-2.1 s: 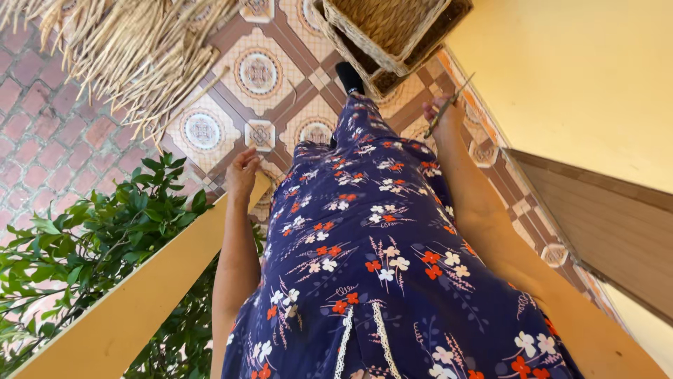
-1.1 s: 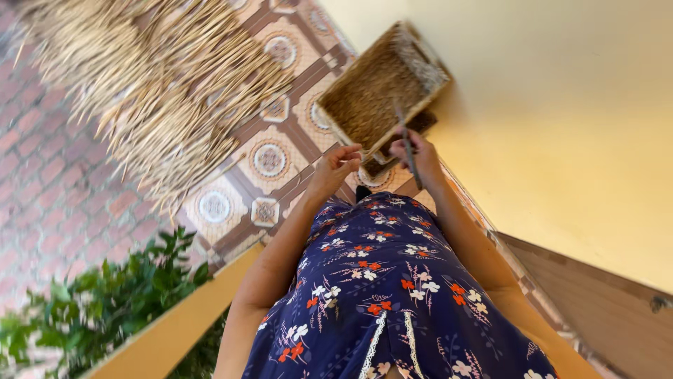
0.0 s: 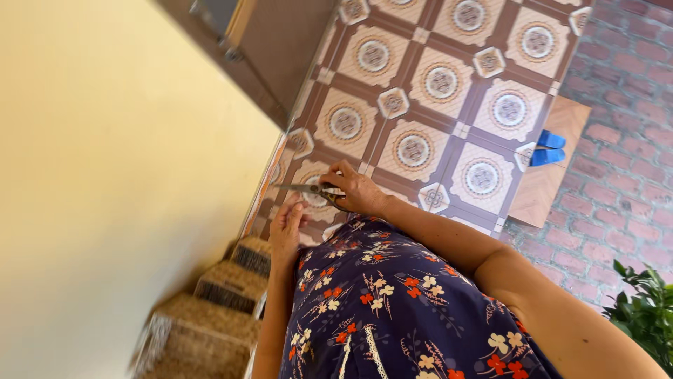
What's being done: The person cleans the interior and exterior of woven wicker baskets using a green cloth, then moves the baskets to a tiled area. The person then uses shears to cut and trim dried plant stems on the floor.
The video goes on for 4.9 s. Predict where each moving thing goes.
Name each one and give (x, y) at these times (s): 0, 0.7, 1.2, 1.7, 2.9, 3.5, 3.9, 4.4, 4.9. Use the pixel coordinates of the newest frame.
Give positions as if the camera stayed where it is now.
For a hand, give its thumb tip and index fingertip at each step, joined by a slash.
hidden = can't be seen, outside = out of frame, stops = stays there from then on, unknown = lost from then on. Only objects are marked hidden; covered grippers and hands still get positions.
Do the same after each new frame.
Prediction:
large metal shears: (316, 191) (447, 43) outside outside outside outside outside outside outside
left hand: (298, 206)/(298, 196) outside outside outside outside outside outside outside outside
right hand: (331, 200)/(321, 180) (439, 61)/(453, 40) outside outside outside outside outside outside outside

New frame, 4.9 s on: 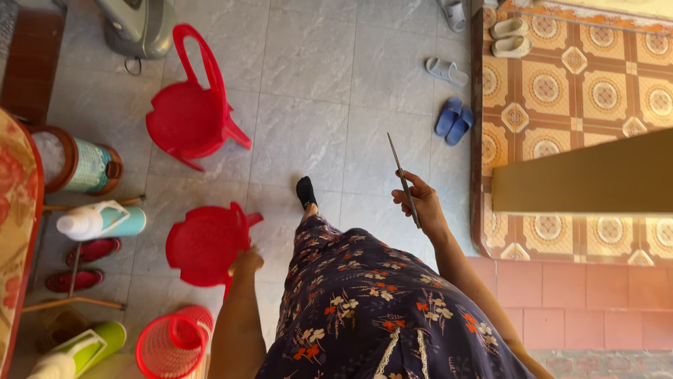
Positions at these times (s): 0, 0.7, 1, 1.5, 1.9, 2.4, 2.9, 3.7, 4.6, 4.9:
large metal shears: (405, 184) (372, 26) outside outside outside outside outside outside outside outside
left hand: (264, 255)/(259, 238) (266, 73)/(263, 65) (285, 31)/(283, 27) outside outside outside outside outside outside outside
right hand: (395, 193)/(398, 174) (362, 27)/(366, 18) outside outside outside outside outside outside outside outside

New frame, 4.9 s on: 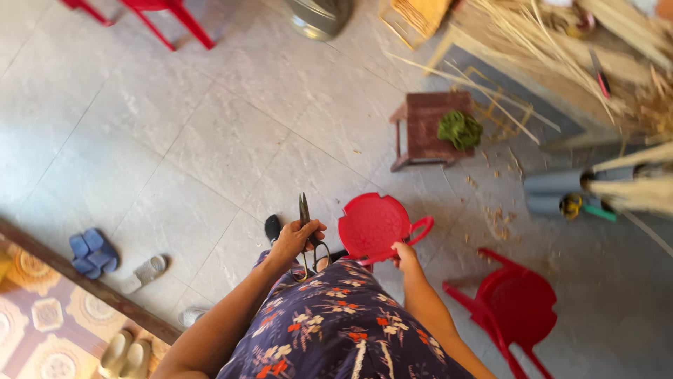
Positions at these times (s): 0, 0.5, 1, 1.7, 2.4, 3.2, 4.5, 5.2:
large metal shears: (308, 236) (251, 190) (191, 149) (88, 119) outside outside outside outside
small red plastic chair with slatted back: (376, 228) (330, 190) (207, 107) (85, 76) outside outside outside outside
left hand: (315, 223)/(322, 231) (254, 175)/(266, 181) (181, 130)/(193, 128) (67, 110)/(79, 107) outside outside outside outside
right hand: (384, 236)/(384, 240) (349, 202)/(350, 205) (245, 117)/(245, 125) (127, 54)/(133, 60) outside/(11, 4) outside outside outside

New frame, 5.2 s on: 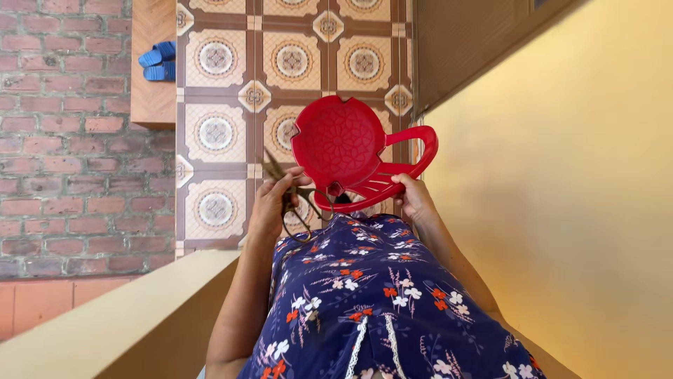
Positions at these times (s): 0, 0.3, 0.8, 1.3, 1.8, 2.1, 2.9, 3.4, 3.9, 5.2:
large metal shears: (291, 195) (275, 131) outside outside outside outside outside outside outside outside
small red plastic chair with slatted back: (346, 147) (352, 94) (352, 11) outside outside outside outside outside outside outside
left hand: (289, 177)/(299, 171) (267, 111)/(278, 109) outside outside outside outside outside outside outside outside
right hand: (397, 177)/(395, 176) (406, 111)/(403, 113) (395, 13)/(394, 17) outside outside outside outside outside outside outside

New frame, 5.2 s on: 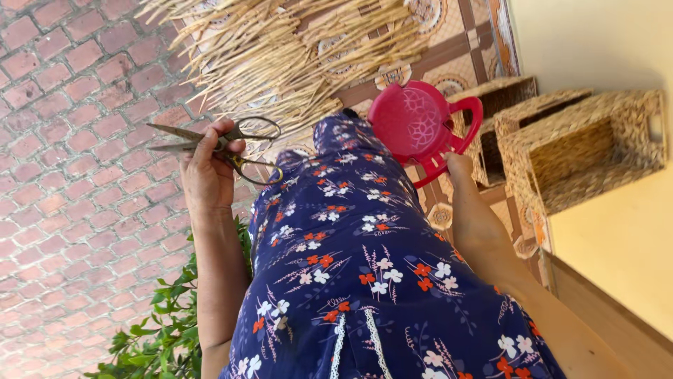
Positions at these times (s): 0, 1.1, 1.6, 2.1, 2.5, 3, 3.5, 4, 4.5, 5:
large metal shears: (221, 145) (270, 103) (338, 83) (329, 95) (336, 102) (331, 75) (341, 46) (352, 64) (360, 59) (361, 52)
small red plastic chair with slatted back: (415, 124) (417, 166) (374, 143) stops
dried plant stem: (295, 143) (295, 143) (295, 143) (295, 143) (295, 143) (295, 143) (295, 143) (295, 143) (304, 145) (322, 88)
left hand: (209, 132)/(221, 127) (257, 78)/(276, 83) (327, 66)/(339, 76) (318, 85)/(328, 92) (327, 96)/(335, 100) (322, 83)/(319, 79) (290, 80)/(292, 79) unknown
right hand: (442, 150)/(444, 150) (438, 205)/(433, 194) (385, 83)/(377, 68) (347, 104)/(335, 84) (346, 107)/(332, 93) (340, 82)/(329, 68) (344, 61)/(339, 45) (350, 66)/(343, 52) (364, 69)/(353, 49) (357, 65)/(352, 40)

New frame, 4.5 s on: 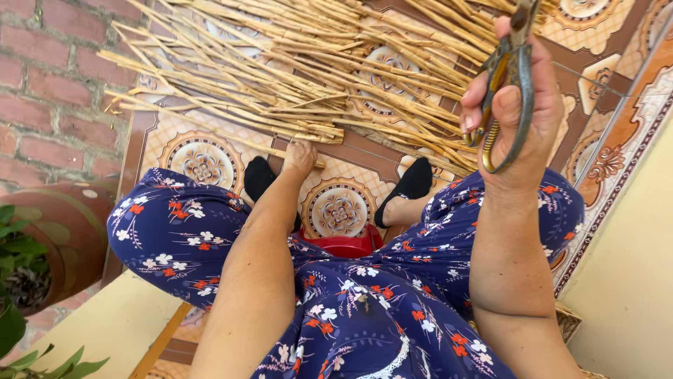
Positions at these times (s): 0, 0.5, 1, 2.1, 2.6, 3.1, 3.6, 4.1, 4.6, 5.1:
large metal shears: (512, 68) (542, 51) (466, 59) (392, 70) (389, 68) (369, 97) (370, 167) (461, 213) (528, 252) (560, 274)
dried plant stem: (237, 138) (385, 65) (449, 133) (385, 86) (376, 85) (341, 133) (336, 255) outside outside (610, 358)
left hand: (315, 152)/(312, 148) (365, 48)/(366, 35) (397, 94)/(400, 78) (354, 43)/(348, 37) (358, 43)/(353, 41) (336, 85)/(332, 79) (350, 168)/(347, 158) (442, 225)/(442, 211) (465, 247)/(473, 236) (493, 210)/(498, 205)
right hand: (510, 98)/(506, 38) (512, 70)/(549, 2) (405, 87)/(468, 26) (356, 122)/(400, 49) (352, 123)/(400, 52) (336, 153)/(373, 72) (340, 207)/(375, 150) (420, 228)/(471, 194) (481, 246)/(530, 238) (535, 265)/(549, 252)

